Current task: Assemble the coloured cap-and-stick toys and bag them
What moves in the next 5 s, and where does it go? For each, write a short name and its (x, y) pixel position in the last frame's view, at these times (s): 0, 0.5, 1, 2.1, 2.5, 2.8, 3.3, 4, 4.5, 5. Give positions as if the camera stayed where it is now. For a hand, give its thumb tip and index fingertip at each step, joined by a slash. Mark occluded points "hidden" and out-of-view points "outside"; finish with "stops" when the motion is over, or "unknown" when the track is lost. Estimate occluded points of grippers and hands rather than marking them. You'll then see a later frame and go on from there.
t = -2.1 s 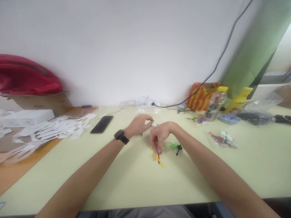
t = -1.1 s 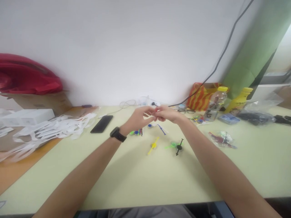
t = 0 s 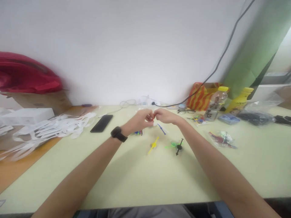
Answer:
red arrow stick: (154, 116) (166, 129) hidden (165, 130) stops
red round cap: (151, 119) hidden hidden hidden hidden hidden hidden hidden (149, 128) (149, 128)
yellow arrow stick: (153, 145) (153, 145) (152, 147) (155, 118) hidden hidden hidden hidden hidden hidden
yellow round cap: (154, 145) (154, 145) (153, 146) (154, 119) (157, 124) (159, 128) (156, 127) stops
green arrow stick: (173, 145) (173, 145) (173, 145) (173, 145) (173, 145) (173, 145) (174, 146) (165, 117) (154, 115) (155, 130)
green round cap: (173, 145) (173, 145) (173, 145) (173, 145) (173, 145) (173, 145) (175, 145) (165, 118) (152, 113) (155, 131)
left hand: (153, 123)/(153, 121) (155, 134)/(154, 135) (149, 129)/(152, 130) (155, 123)/(156, 122) (156, 131)/(158, 133) (157, 130)/(161, 129) (155, 131)/(156, 131) (157, 122)/(161, 119) (153, 115)/(156, 111) (152, 122)/(153, 122)
right hand: (157, 118)/(155, 119) (166, 125)/(164, 125) (158, 149)/(154, 146) (157, 116)/(157, 117) (165, 126)/(166, 125) (173, 145)/(170, 140) (174, 148)/(168, 141) (167, 118)/(164, 115) (154, 112)/(156, 107) (157, 123)/(155, 122)

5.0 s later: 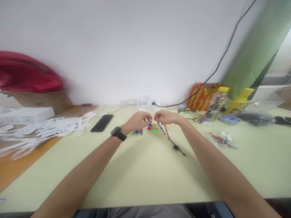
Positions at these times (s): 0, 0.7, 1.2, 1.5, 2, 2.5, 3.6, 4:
red arrow stick: (167, 131) (167, 131) (167, 131) (167, 131) (167, 131) (167, 131) (167, 131) (162, 128)
green arrow stick: (155, 130) (153, 123) (153, 111) (153, 112) (161, 117) (166, 126) stops
green round cap: (155, 131) (152, 123) (153, 111) (152, 112) (150, 119) (149, 134) hidden hidden
black arrow stick: (176, 147) (176, 147) (176, 147) (176, 147) (176, 147) (176, 147) (166, 121) (167, 124)
black round cap: (176, 148) (176, 148) (176, 148) (176, 148) (176, 148) (176, 148) (158, 137) (154, 130)
left hand: (152, 122)/(153, 122) (148, 112)/(152, 114) (152, 112)/(154, 109) (153, 114)/(156, 111) (152, 123)/(150, 122) (149, 135)/(150, 137) (159, 141)/(158, 142) (154, 140)/(157, 131)
right hand: (157, 123)/(155, 122) (155, 125)/(156, 125) (152, 113)/(152, 112) (153, 114)/(153, 113) (160, 116)/(157, 116) (167, 138)/(173, 138) (166, 125)/(163, 125) (164, 127)/(164, 125)

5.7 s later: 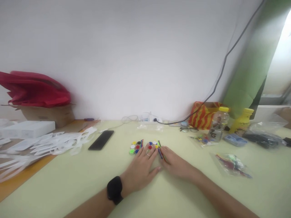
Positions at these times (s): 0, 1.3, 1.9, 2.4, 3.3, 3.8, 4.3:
red arrow stick: (161, 153) (154, 154) stops
small clear plastic bag: (203, 140) (203, 140) (183, 144) (175, 146) (174, 145) (177, 138) (184, 136)
left hand: (160, 169)/(160, 151) (150, 155)/(158, 148) (168, 180)/(175, 183) stops
right hand: (161, 160)/(156, 150) (184, 138)/(184, 137) (186, 140)/(187, 141) (181, 142)/(183, 145) (179, 138)/(180, 136) (182, 131)/(184, 135) (189, 128)/(195, 133)

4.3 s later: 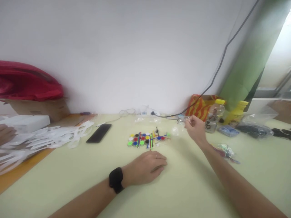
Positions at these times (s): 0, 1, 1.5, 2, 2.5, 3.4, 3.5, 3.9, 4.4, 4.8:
small clear plastic bag: (179, 127) (126, 123) stops
green arrow stick: (165, 136) hidden hidden (156, 145) hidden hidden hidden hidden hidden (176, 136)
blue cap-and-stick toy: (159, 138) hidden hidden (164, 140) (165, 140) (169, 139) stops
left hand: (163, 170)/(169, 169) (125, 122)/(117, 119) (130, 131)/(130, 131) (151, 145)/(156, 143) (157, 153)/(164, 148) (157, 153)/(158, 150) (157, 153)/(158, 151) (157, 152)/(159, 148) (155, 149)/(158, 142) (146, 141)/(149, 143)
right hand: (185, 121)/(190, 125) (156, 147)/(151, 137) (158, 143)/(158, 144) (163, 141)/(161, 142) (163, 142)/(162, 143) (163, 142)/(161, 144) (163, 143)/(161, 145) (162, 139)/(160, 139) (168, 132)/(166, 133) (178, 130)/(175, 133)

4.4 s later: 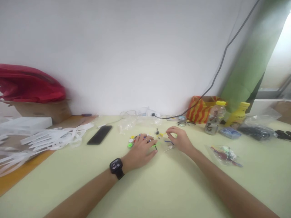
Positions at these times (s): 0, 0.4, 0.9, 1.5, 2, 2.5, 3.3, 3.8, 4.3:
green arrow stick: hidden (154, 147) (154, 147) (153, 151) (152, 154) (153, 151) stops
black arrow stick: (155, 145) (154, 145) (154, 145) (153, 140) (151, 138) (151, 138) hidden hidden hidden
black arrow stick: (158, 133) (158, 133) (158, 133) (158, 133) (158, 133) (158, 133) (170, 135) (162, 114) (159, 127)
black round cap: (157, 133) (157, 133) (157, 133) (157, 133) (157, 133) (157, 133) (161, 124) (164, 118) (159, 127)
left hand: (156, 152)/(159, 144) (147, 144)/(149, 145) (144, 144)/(142, 149) (146, 145)/(144, 147) (148, 152)/(150, 152) (148, 147)/(152, 146) (153, 126)/(153, 128) (161, 119)/(163, 117) (160, 126)/(161, 126)
right hand: (169, 134)/(166, 135) (179, 132)/(176, 135) (158, 152)/(156, 152) (157, 153)/(153, 139) (157, 155)/(152, 140) (161, 141)/(157, 134) (173, 138)/(174, 139) (160, 116)/(164, 119) (158, 124)/(157, 125)

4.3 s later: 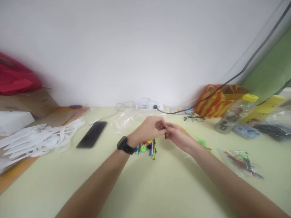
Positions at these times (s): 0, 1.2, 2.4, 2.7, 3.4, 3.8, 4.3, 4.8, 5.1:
black arrow stick: (165, 131) (177, 141) stops
black round cap: (163, 128) (160, 139) (161, 137) (161, 137) (161, 137) (161, 137) (161, 137) hidden hidden
yellow arrow stick: hidden (184, 125) (172, 134) (174, 138) stops
yellow round cap: hidden (184, 125) (170, 139) (165, 137) stops
green arrow stick: (201, 143) (201, 143) (201, 143) (201, 143) (195, 127) (185, 124) (171, 124) (170, 128) (173, 128)
green round cap: (201, 143) (201, 143) (201, 143) (201, 143) (191, 132) (185, 125) (171, 126) (169, 130) (168, 138)
left hand: (166, 131)/(167, 130) (161, 142)/(163, 142) (173, 143)/(171, 141) (166, 141)/(166, 142) (162, 142)/(158, 137) (160, 143)/(158, 138) (175, 129)/(174, 127) (171, 135)/(171, 134) (168, 143)/(166, 140)
right hand: (163, 127)/(162, 126) (186, 129)/(185, 130) (177, 133)/(172, 130) (193, 138)/(191, 139) (197, 130)/(199, 128) (182, 128)/(190, 126) (172, 128)/(172, 126) (172, 134)/(170, 128) (175, 130)/(170, 127)

